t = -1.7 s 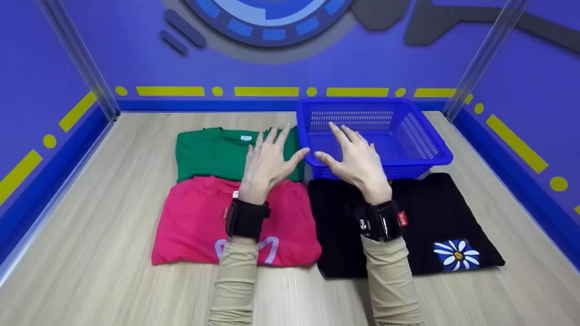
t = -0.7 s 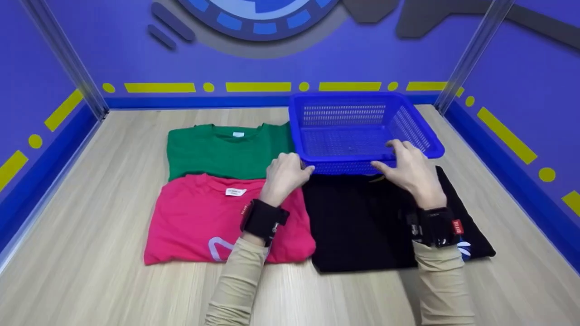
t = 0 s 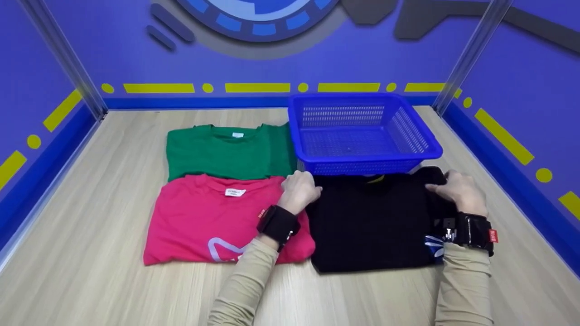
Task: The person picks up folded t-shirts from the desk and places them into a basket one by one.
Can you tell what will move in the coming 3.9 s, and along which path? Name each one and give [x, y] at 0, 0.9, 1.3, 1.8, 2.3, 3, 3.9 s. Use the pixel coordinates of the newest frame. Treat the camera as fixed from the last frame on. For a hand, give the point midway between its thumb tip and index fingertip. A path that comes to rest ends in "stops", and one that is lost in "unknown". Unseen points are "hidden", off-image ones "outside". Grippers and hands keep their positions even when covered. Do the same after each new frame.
black t-shirt with daisy print: [390, 218] [389, 220] [390, 219] [391, 219] [395, 219] [409, 212] [399, 169]
left hand: [317, 193] [335, 211] [333, 199] [345, 203] [345, 201] [349, 193] [328, 157]
right hand: [436, 186] [441, 191] [442, 193] [444, 193] [444, 198] [471, 192] unknown

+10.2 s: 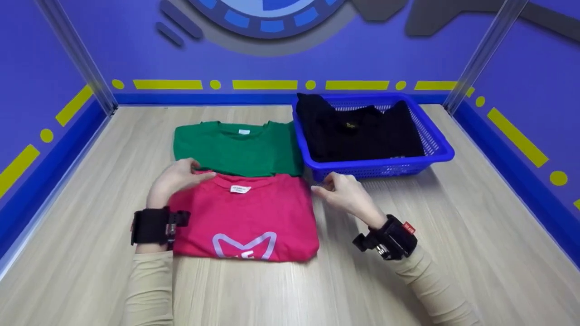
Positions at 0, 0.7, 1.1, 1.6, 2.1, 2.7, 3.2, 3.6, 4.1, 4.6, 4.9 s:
pink t-shirt with star print: [237, 217] [237, 216] [238, 216] [240, 222] [241, 221] [246, 199] [260, 179] [280, 169] [302, 156] [317, 156] [327, 157]
left hand: [210, 174] [186, 193] [191, 194] [200, 201] [203, 201] [205, 188] [215, 172] [228, 164] [244, 154] [258, 153] [266, 155]
right hand: [322, 191] [307, 206] [305, 203] [294, 212] [289, 207] [298, 187] [320, 166] [342, 155] [369, 147] [387, 148] [396, 150]

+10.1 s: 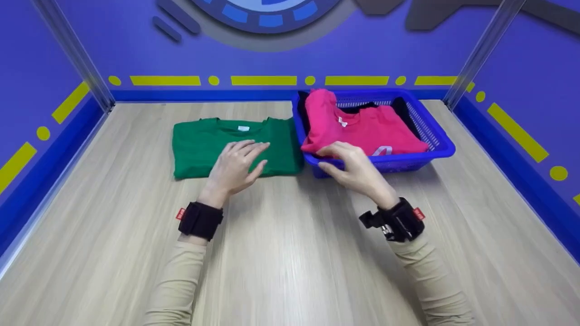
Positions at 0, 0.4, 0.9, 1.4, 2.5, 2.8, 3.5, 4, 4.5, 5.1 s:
green t-shirt: [237, 147] [237, 147] [237, 147] [237, 148] [236, 168] [237, 168] [237, 174] [237, 187] [237, 187] [238, 201]
left hand: [271, 157] [261, 159] [257, 170] [257, 178] [254, 176] [248, 172] [243, 185] [242, 189] [245, 188] [244, 198]
right hand: [321, 163] [291, 167] [277, 181] [283, 190] [282, 193] [282, 181] [284, 196] [286, 205] [277, 198] [280, 213]

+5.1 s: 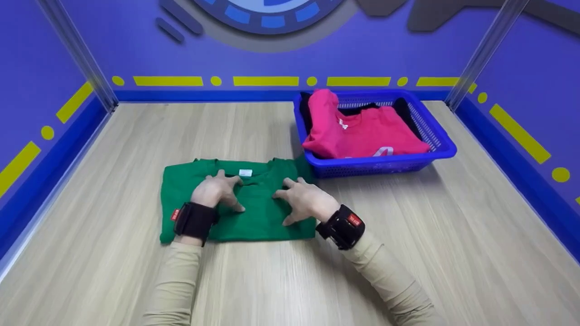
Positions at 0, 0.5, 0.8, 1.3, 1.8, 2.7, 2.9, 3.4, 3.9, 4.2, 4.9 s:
green t-shirt: [239, 201] [240, 203] [240, 204] [240, 204] [241, 203] [243, 203] [243, 203] [241, 198] [239, 188] [240, 177] [259, 147]
left hand: [246, 198] [224, 178] [191, 182] [182, 194] [194, 191] [199, 189] [199, 188] [195, 184] [190, 179] [188, 165] [200, 144]
right hand: [281, 213] [292, 193] [304, 194] [307, 192] [300, 195] [292, 184] [290, 180] [281, 176] [283, 171] [287, 164] [321, 132]

